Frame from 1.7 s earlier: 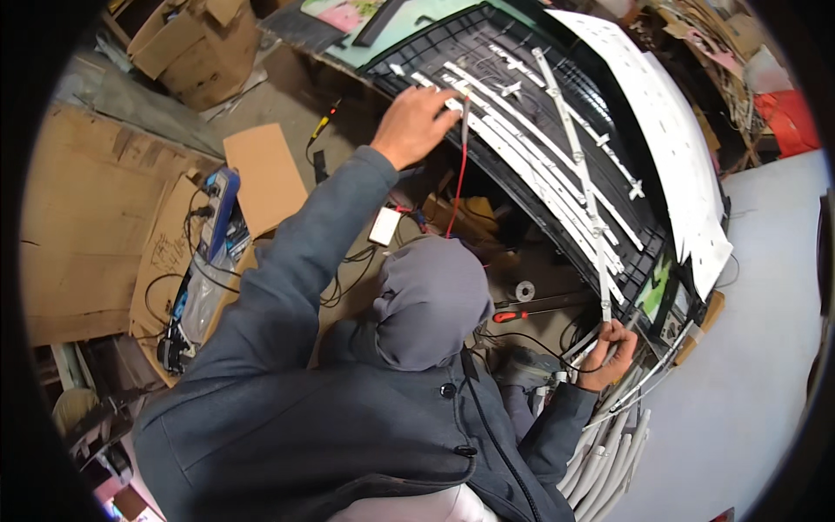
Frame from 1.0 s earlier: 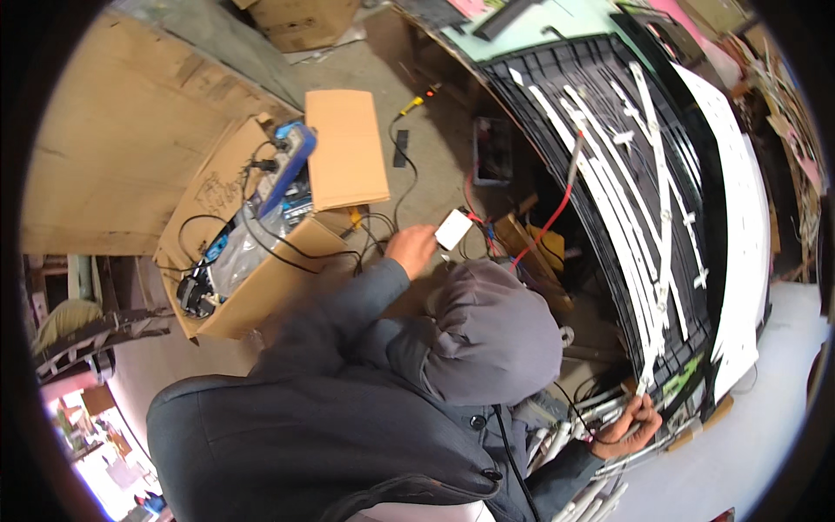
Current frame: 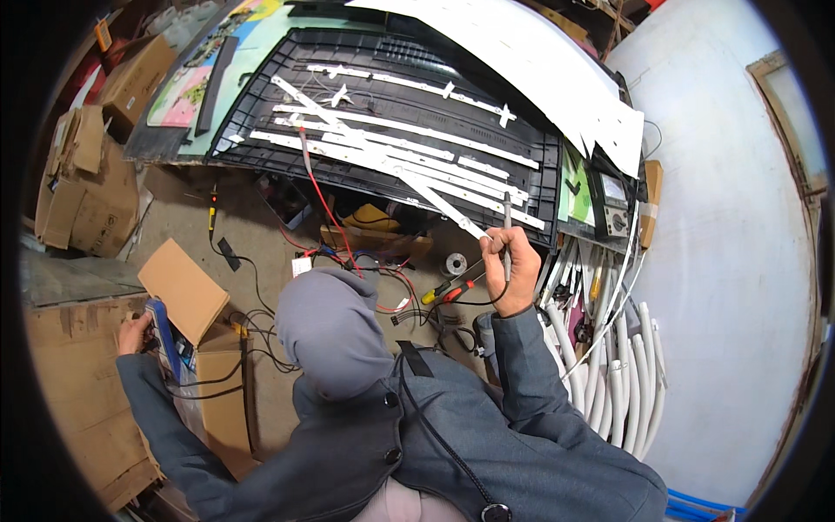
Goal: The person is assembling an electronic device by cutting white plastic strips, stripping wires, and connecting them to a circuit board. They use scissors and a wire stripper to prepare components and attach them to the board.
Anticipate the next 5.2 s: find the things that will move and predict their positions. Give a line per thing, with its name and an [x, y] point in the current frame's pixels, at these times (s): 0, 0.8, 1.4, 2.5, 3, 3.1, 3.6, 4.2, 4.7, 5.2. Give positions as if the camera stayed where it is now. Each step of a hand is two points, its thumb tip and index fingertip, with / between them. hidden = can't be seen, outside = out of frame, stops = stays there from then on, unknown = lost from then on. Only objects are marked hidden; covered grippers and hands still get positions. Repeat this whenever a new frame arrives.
white LED strip with slotted end: [381, 157] [361, 171] [294, 226] [261, 271] [258, 272] [261, 270] [299, 225] [389, 108] [531, 164] [556, 279]
scissors with dark blue handles: hidden hidden hidden hidden hidden hidden [450, 338] [541, 365] [520, 358] [535, 337]
gray test probe with black lead: [508, 222] [502, 223] [457, 215] [522, 212] stops
left hand: [147, 311]/[148, 325] [165, 333]/[153, 336] [408, 259]/[414, 245] [331, 251]/[329, 242] [347, 247]/[341, 240] [349, 247]/[343, 237] [373, 209]/[373, 187] [423, 69]/[410, 71] [540, 149]/[526, 160] [533, 235]/[537, 254]
right hand: [486, 240]/[498, 245] [480, 247]/[492, 250] [449, 261]/[458, 263] [527, 244]/[518, 235] [458, 346]/[462, 337] [460, 342]/[465, 335] [469, 344]/[473, 340] [541, 369]/[532, 357] [503, 390]/[500, 369] [534, 344]/[506, 335]

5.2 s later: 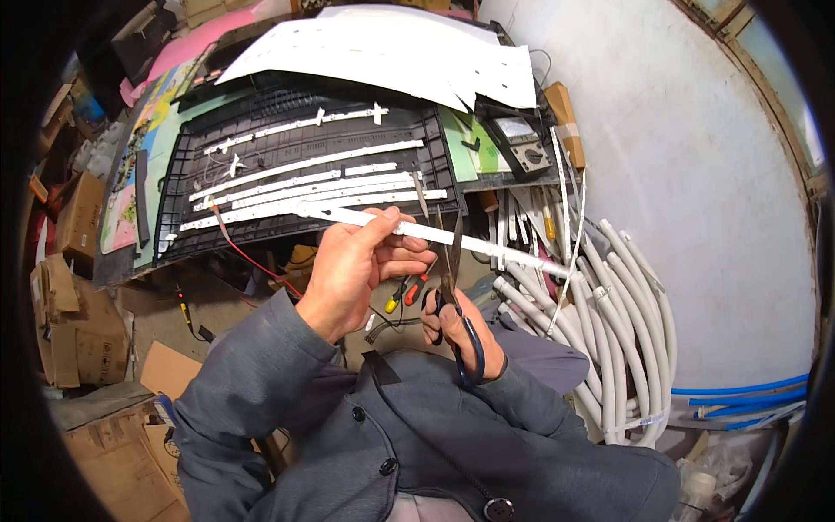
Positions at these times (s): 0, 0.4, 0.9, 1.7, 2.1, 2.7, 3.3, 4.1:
white LED strip with slotted end: [437, 236] [478, 240] [502, 243] [492, 237] [386, 146] [240, 248] [378, 320] [381, 320]
scissors with dark blue handles: [453, 300] [483, 283] [501, 280] [538, 282] [506, 287] [440, 341] hidden hidden
gray test probe with black lead: [420, 193] [420, 193] [420, 193] [420, 193] [420, 193] [420, 193] [426, 186] [380, 207]
left hand: [388, 207]/[409, 223] [427, 226]/[446, 234] [460, 231]/[476, 239] [508, 227]/[521, 237] [395, 128]/[424, 150] [264, 278]/[287, 281] [341, 345]/[348, 328] [348, 345]/[347, 333]
right hand: [447, 307]/[428, 309] [475, 282]/[462, 288] [489, 279]/[480, 281] [513, 295]/[524, 296] [488, 301]/[502, 299] [448, 345]/[449, 342] [427, 196]/[434, 177] [393, 177]/[391, 173]

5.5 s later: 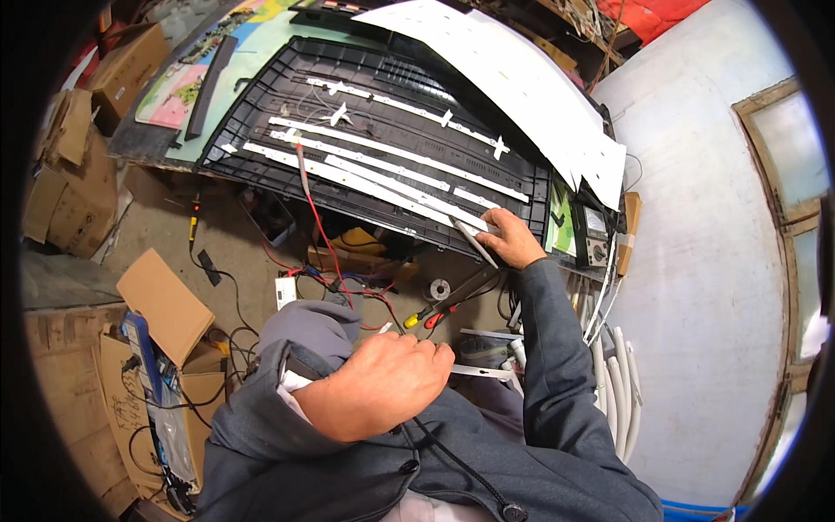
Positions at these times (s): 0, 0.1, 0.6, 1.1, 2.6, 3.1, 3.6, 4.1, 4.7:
white LED strip with slotted end: [467, 371] [467, 370] [470, 370] [464, 368] [450, 362] [447, 357] [449, 342] [448, 339] [470, 301]
LED strip offcut: [496, 335] [496, 335] [496, 335] [496, 335] [496, 335] [496, 335] [496, 335] [496, 337] [592, 317]
bunch of long white LED strips: [407, 191] [407, 190] [401, 160] [401, 163] [620, 321] [647, 303] [650, 266] [628, 293] [628, 293]
left hand: [419, 377]/[428, 362] [419, 377]/[428, 361] [421, 376]/[429, 363] [414, 374]/[420, 364] [409, 366]/[426, 350] [417, 359]/[421, 351] [416, 347]/[420, 340] [413, 344]/[422, 331] [455, 315]/[452, 302]
right hand: [481, 235]/[487, 221] [481, 235]/[486, 224] [495, 216]/[500, 206] [524, 209]/[523, 199] [595, 345]/[591, 356] [593, 349]/[596, 356] [623, 304]/[628, 311] [537, 342]/[541, 329] [614, 351]/[615, 350]

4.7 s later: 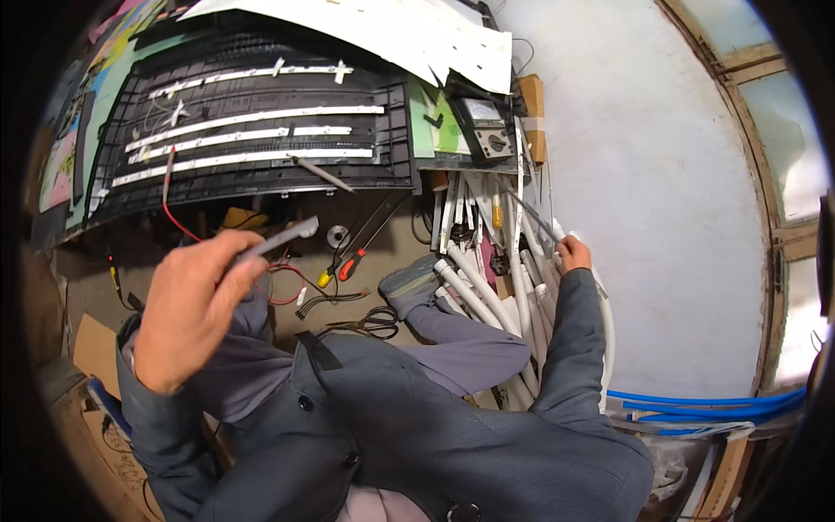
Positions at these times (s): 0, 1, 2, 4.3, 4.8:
white LED strip with slotted end: [271, 244] [161, 208] [160, 203] [148, 221] [149, 231]
scissors with dark blue handles: [363, 325] [373, 321] [360, 322] [190, 318] [173, 313]
left hand: [254, 267]/[254, 253] [156, 193]/[185, 187] [154, 193]/[175, 171] [138, 215]/[160, 194] [144, 228]/[158, 190]
right hand: [558, 243]/[561, 243] [375, 299]/[376, 295] [368, 319]/[367, 315] [271, 257]/[267, 255] [261, 254]/[266, 257]

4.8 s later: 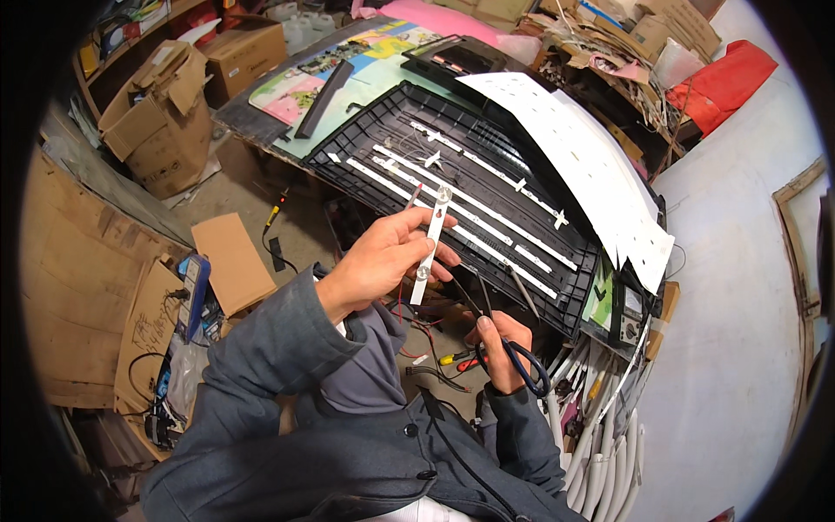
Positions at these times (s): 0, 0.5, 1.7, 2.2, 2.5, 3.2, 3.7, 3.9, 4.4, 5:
white LED strip with slotted end: [431, 245] [447, 252] [427, 256] [443, 236] [442, 232] [462, 266] [464, 245] stops
scissors with dark blue handles: [493, 326] [494, 326] [495, 326] [481, 313] [506, 310] [533, 302] [497, 318] [495, 315] [477, 313] [470, 370]
left hand: [436, 243]/[453, 226] [436, 268]/[452, 262] [437, 254]/[457, 240] [450, 237]/[460, 215] [448, 228]/[455, 217] [460, 270]/[469, 265] [465, 246]/[472, 246] [468, 246]/[475, 246] [466, 239]/[470, 242] [457, 246]/[460, 246]
right hand: [482, 321]/[472, 323] [484, 315]/[475, 321] [486, 314]/[477, 319] [439, 299]/[453, 297] [465, 290]/[474, 292] [511, 279]/[505, 292] [487, 292]/[493, 298] [485, 290]/[493, 300] [469, 293]/[484, 299] [447, 354]/[475, 336]

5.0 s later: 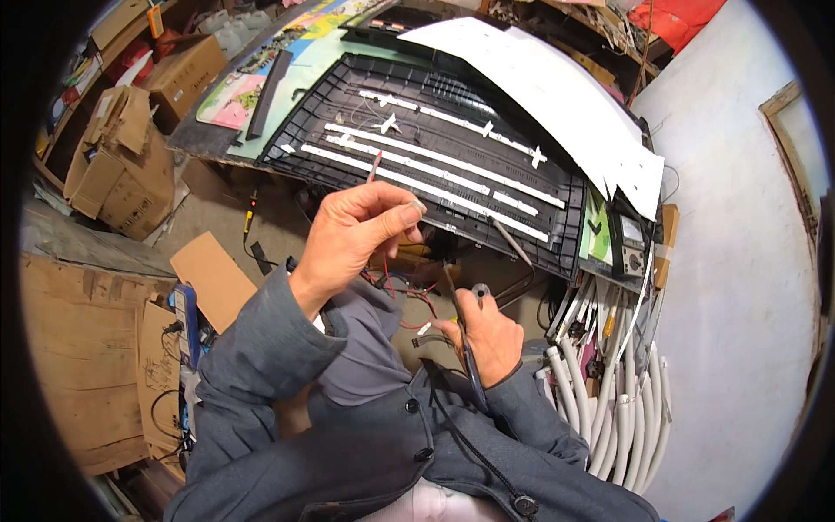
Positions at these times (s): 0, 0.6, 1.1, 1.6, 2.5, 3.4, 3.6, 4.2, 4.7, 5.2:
white LED strip with slotted end: [416, 207] [492, 343] [497, 323] [455, 299] [465, 329] [463, 350] [458, 348] [430, 289] [438, 289] [442, 287]
scissors with dark blue handles: [465, 337] [528, 344] [497, 330] [485, 329] [475, 350] [477, 374] [477, 376] [461, 356] [452, 319] [453, 314]
left hand: [409, 212]/[414, 211] [490, 350]/[492, 338] [498, 326]/[502, 325] [456, 300]/[460, 301] [465, 331]/[466, 338] [461, 347]/[450, 351] [456, 342]/[448, 345] [412, 270]/[409, 271] [416, 282]/[412, 283] [421, 284]/[416, 285]
right hand: [436, 325]/[462, 299] [499, 326]/[512, 314] [505, 332]/[505, 303] [471, 345]/[469, 332] [466, 367]/[460, 349] [473, 391]/[469, 381] [471, 393]/[470, 384] [453, 371]/[452, 366] [441, 318]/[437, 325] [442, 312]/[439, 319]

